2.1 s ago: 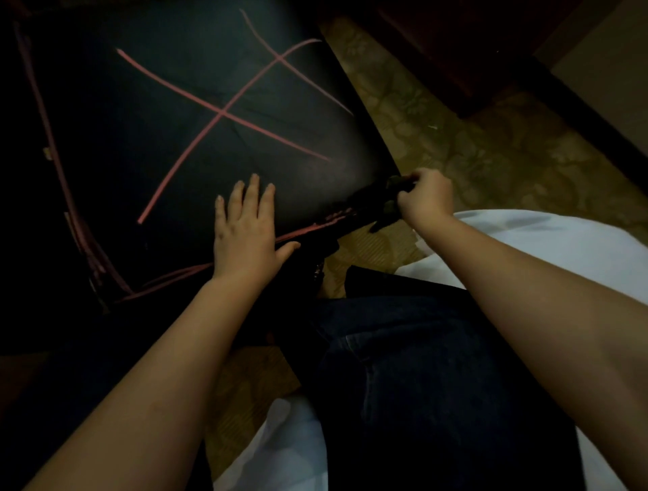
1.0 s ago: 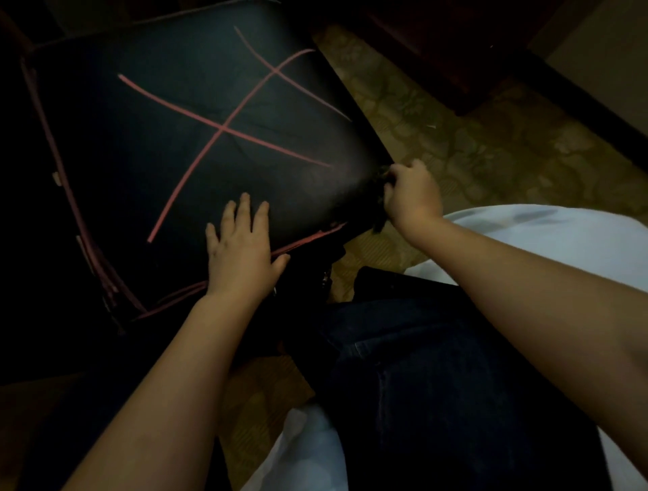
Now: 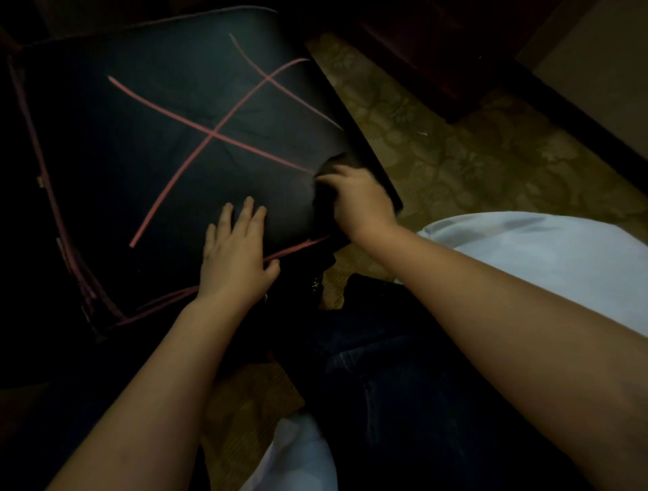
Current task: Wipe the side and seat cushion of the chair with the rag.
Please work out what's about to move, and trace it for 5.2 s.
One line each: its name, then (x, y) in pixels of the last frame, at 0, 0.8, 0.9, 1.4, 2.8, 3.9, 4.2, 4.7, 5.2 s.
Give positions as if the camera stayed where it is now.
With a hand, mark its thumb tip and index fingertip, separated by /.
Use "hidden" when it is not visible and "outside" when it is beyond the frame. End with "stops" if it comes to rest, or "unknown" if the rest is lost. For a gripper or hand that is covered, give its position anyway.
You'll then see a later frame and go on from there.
dark rag: (328, 182) (332, 210) (309, 223) (318, 234) (332, 186) (370, 198) (317, 206) (339, 201) (341, 198)
left hand: (275, 258)/(258, 201) (258, 268)/(247, 210) (258, 267)/(248, 209) (260, 268)/(249, 212) (234, 278)/(208, 212) (245, 261)/(222, 206) (242, 261)/(199, 200) (245, 283)/(197, 206) (247, 287)/(201, 209)
right hand: (331, 195)/(311, 173) (344, 221)/(344, 200) (324, 232)/(318, 213) (332, 239)/(323, 232) (339, 190)/(330, 172) (381, 205)/(378, 181) (334, 214)/(313, 189) (350, 211)/(337, 189) (348, 205)/(334, 183)

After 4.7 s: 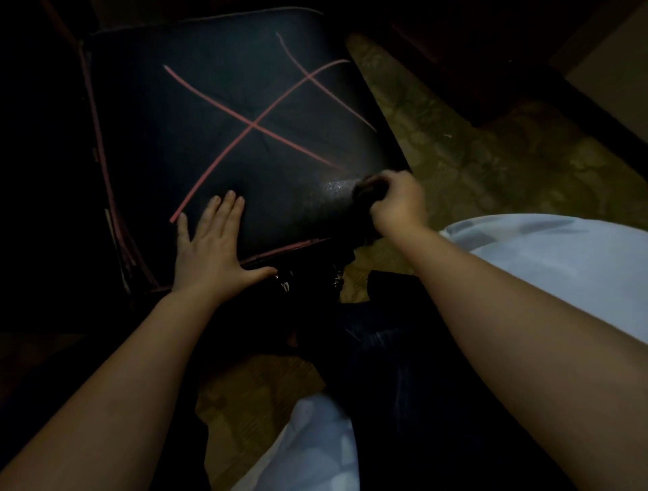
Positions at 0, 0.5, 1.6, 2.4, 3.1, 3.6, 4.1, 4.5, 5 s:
dark rag: (369, 194) (370, 192) (379, 215) (345, 228) (317, 240) (300, 254) (331, 233) (313, 240) (348, 216)
right hand: (378, 204)/(367, 183) (376, 199)/(364, 177) (399, 204)/(381, 199) (356, 233)/(341, 214) (335, 249)/(321, 233) (320, 257)/(304, 242) (348, 239)/(334, 218) (331, 247)/(313, 228) (362, 219)/(347, 199)

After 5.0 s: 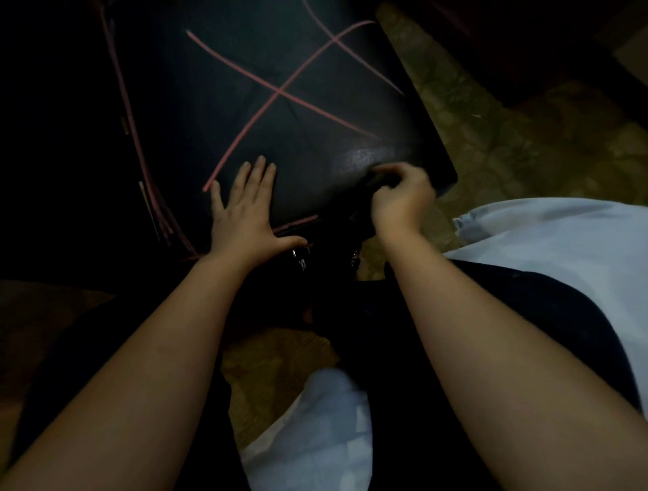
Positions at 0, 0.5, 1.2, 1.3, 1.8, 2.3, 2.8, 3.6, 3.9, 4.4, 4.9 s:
dark rag: (373, 190) (384, 177) (374, 170) (334, 178) (348, 175) (319, 174) (329, 168) (414, 150) (329, 176) (382, 146) (425, 143)
left hand: (303, 240)/(268, 160) (299, 241)/(266, 160) (297, 242)/(264, 159) (296, 241)/(263, 159) (286, 239)/(261, 157) (287, 244)/(266, 161) (298, 237)/(272, 154) (310, 235)/(293, 151) (307, 235)/(289, 152) (297, 236)/(281, 153) (297, 237)/(283, 153)
right hand: (386, 194)/(372, 173) (394, 180)/(389, 162) (390, 170)/(388, 151) (347, 182)/(344, 167) (352, 174)/(360, 163) (332, 177)/(325, 169) (342, 170)/(335, 163) (412, 150)/(407, 139) (347, 189)/(339, 169) (396, 148)/(386, 135) (435, 145)/(428, 134)

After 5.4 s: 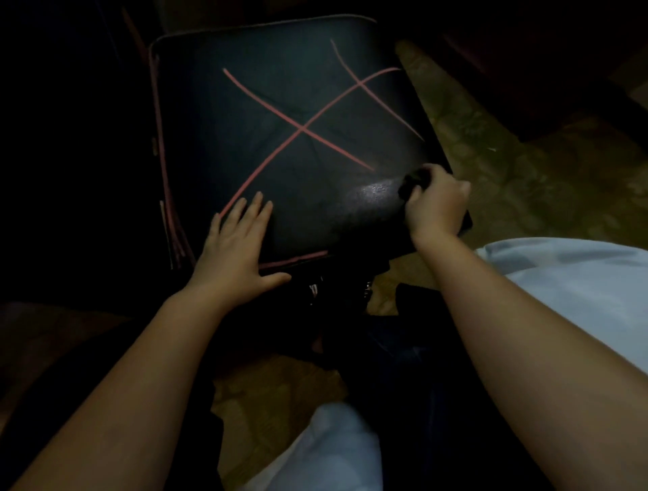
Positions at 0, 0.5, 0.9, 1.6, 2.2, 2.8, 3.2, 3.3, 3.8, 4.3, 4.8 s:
dark rag: (413, 185) (351, 196) (285, 209) (393, 182) (366, 198) (328, 222) (367, 227) (320, 240) (320, 246) (310, 243) (294, 237)
left hand: (292, 274)/(271, 195) (266, 270)/(237, 196) (265, 274)/(238, 200) (270, 270)/(243, 195) (268, 285)/(238, 209) (257, 295)/(237, 227) (253, 287)/(229, 223) (248, 288)/(223, 225) (251, 286)/(227, 220) (250, 287)/(228, 220) (244, 287)/(224, 220)
right hand: (418, 185)/(418, 165) (357, 193)/(356, 174) (291, 213)/(280, 204) (390, 195)/(400, 175) (370, 212)/(374, 193) (336, 247)/(338, 224) (373, 242)/(375, 225) (326, 254)/(330, 233) (329, 264)/(329, 245) (326, 258)/(320, 236) (313, 257)/(301, 234)

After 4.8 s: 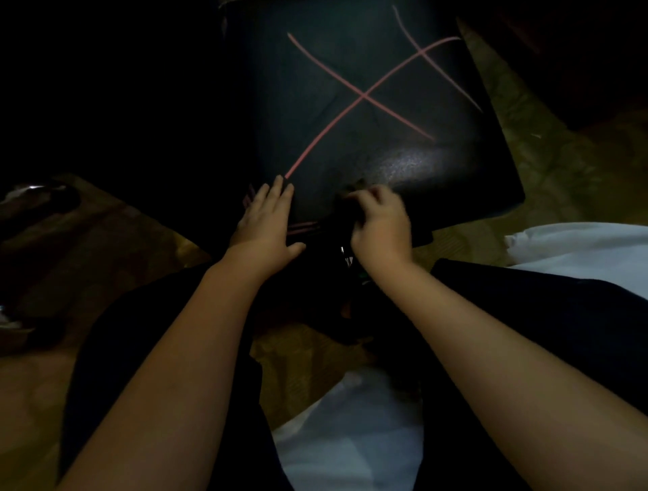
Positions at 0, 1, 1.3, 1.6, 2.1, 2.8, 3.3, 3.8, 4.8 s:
dark rag: (350, 200) (319, 194) (319, 164) (292, 213) (301, 203) (306, 166) (299, 181) (250, 188) (239, 174)
left hand: (301, 244)/(286, 180) (316, 257)/(299, 196) (298, 255)/(280, 202) (291, 240)/(275, 196) (290, 220)/(286, 185) (278, 181)/(262, 142) (284, 198)/(290, 178) (264, 215)/(256, 210) (235, 207)/(234, 184)
right hand: (367, 221)/(357, 198) (338, 211)/(327, 187) (330, 179)/(320, 161) (306, 245)/(294, 221) (308, 236)/(303, 216) (326, 173)/(324, 138) (338, 163)/(332, 158) (339, 170)/(336, 160) (336, 171)/(335, 158)

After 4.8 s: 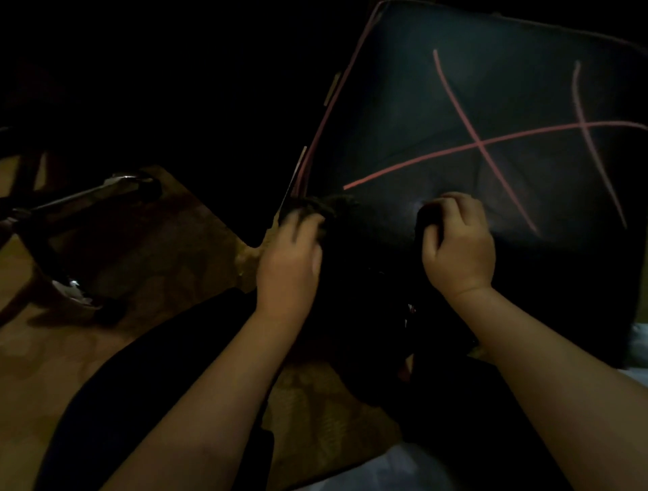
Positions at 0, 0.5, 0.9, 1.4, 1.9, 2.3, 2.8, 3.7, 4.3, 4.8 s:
dark rag: (322, 212) (311, 194) (295, 191) (320, 149) (340, 115) (322, 153) (335, 107) (336, 121) (372, 69) (361, 97)
left hand: (311, 247)/(315, 222) (306, 233)/(306, 210) (293, 230)/(295, 206) (309, 174)/(314, 158) (320, 145)/(330, 124) (307, 190)/(313, 166) (327, 138)/(333, 119) (316, 156)/(322, 114) (344, 94)/(356, 54) (330, 114)/(340, 89)
right hand: (434, 225)/(434, 209) (427, 220)/(438, 206) (419, 214)/(428, 200) (422, 216)/(431, 201) (422, 217)/(434, 204) (428, 220)/(439, 206) (422, 217)/(428, 201) (415, 212)/(421, 196) (409, 211)/(417, 195) (419, 210)/(424, 195)

